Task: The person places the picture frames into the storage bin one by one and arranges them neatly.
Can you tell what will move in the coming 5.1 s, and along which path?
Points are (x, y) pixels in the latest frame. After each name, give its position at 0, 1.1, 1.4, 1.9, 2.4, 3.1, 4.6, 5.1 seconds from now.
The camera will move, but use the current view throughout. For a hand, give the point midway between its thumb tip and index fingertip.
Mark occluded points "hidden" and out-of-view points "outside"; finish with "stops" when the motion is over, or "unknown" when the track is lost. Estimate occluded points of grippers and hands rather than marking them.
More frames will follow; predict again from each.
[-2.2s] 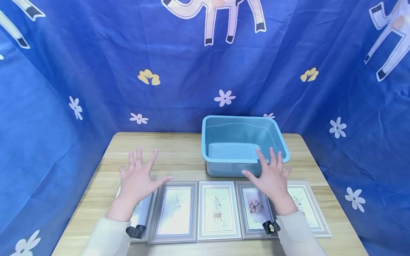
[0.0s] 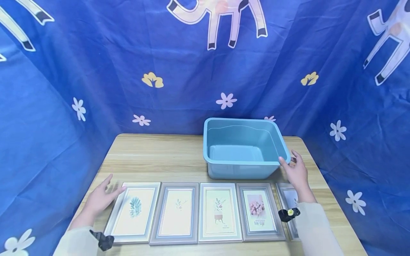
silver picture frame with green leaf print: (134, 212) (134, 212) (134, 212) (134, 211) (131, 208) (125, 203) (134, 161) (140, 148)
left hand: (104, 180) (112, 187) (112, 189) (111, 189) (108, 187) (102, 177) (102, 146) (109, 138)

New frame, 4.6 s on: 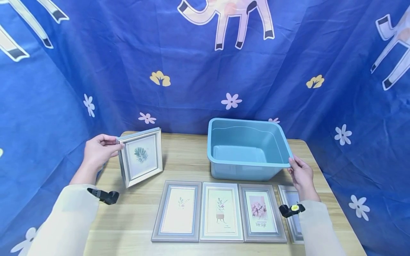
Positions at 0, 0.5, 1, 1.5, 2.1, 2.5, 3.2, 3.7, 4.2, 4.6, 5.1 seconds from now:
silver picture frame with green leaf print: (142, 157) (149, 144) (161, 129) (177, 116) (204, 110) (219, 110) (234, 121) (230, 129) (225, 134) (222, 136) (220, 139)
left hand: (109, 143) (115, 134) (125, 124) (143, 111) (172, 104) (188, 103) (207, 115) (205, 125) (202, 132) (202, 137) (202, 141)

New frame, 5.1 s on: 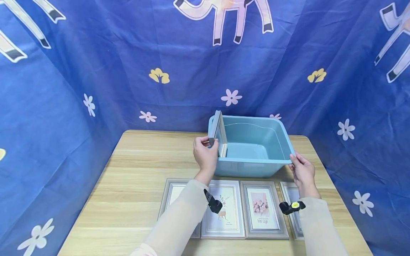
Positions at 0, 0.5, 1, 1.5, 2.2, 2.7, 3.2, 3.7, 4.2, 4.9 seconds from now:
left hand: (201, 138) (202, 140) (203, 143) (203, 146) (203, 148) (203, 154) (198, 161) (184, 168) (164, 172) (157, 181)

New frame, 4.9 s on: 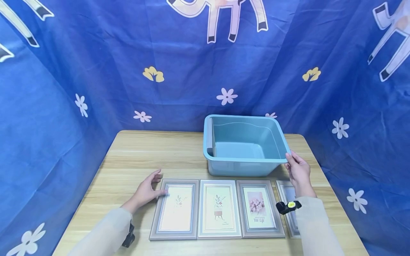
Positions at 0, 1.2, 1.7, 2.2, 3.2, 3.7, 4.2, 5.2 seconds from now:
gray picture frame with potted plant print: (177, 208) (176, 208) (172, 208) (170, 207) (155, 200) (146, 195) (158, 171) (154, 123)
left hand: (152, 182) (155, 186) (155, 182) (154, 177) (152, 166) (151, 159) (145, 146) (136, 116)

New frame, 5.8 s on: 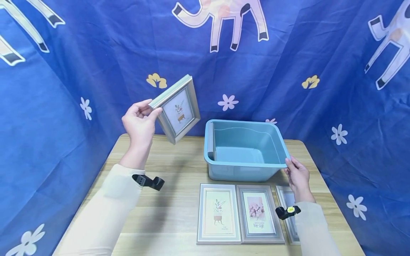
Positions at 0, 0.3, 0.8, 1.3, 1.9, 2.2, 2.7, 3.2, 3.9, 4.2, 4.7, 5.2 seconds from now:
gray picture frame with potted plant print: (178, 112) (187, 101) (209, 98) (225, 106) (228, 122) (227, 131) (226, 137) (225, 139) (221, 139) (221, 139) (218, 140) (217, 140)
left hand: (145, 103) (153, 97) (174, 94) (194, 102) (203, 118) (204, 127) (208, 139) (210, 145) (210, 149) stops

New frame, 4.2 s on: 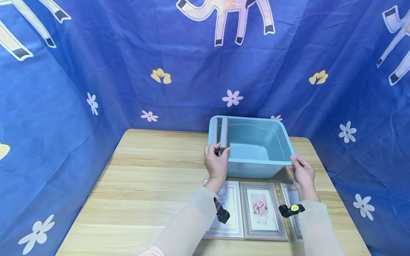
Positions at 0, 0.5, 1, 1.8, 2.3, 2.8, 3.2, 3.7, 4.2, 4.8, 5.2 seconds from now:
left hand: (214, 146) (212, 147) (212, 147) (211, 148) (211, 149) (208, 161) (201, 173) (194, 180) (194, 183) stops

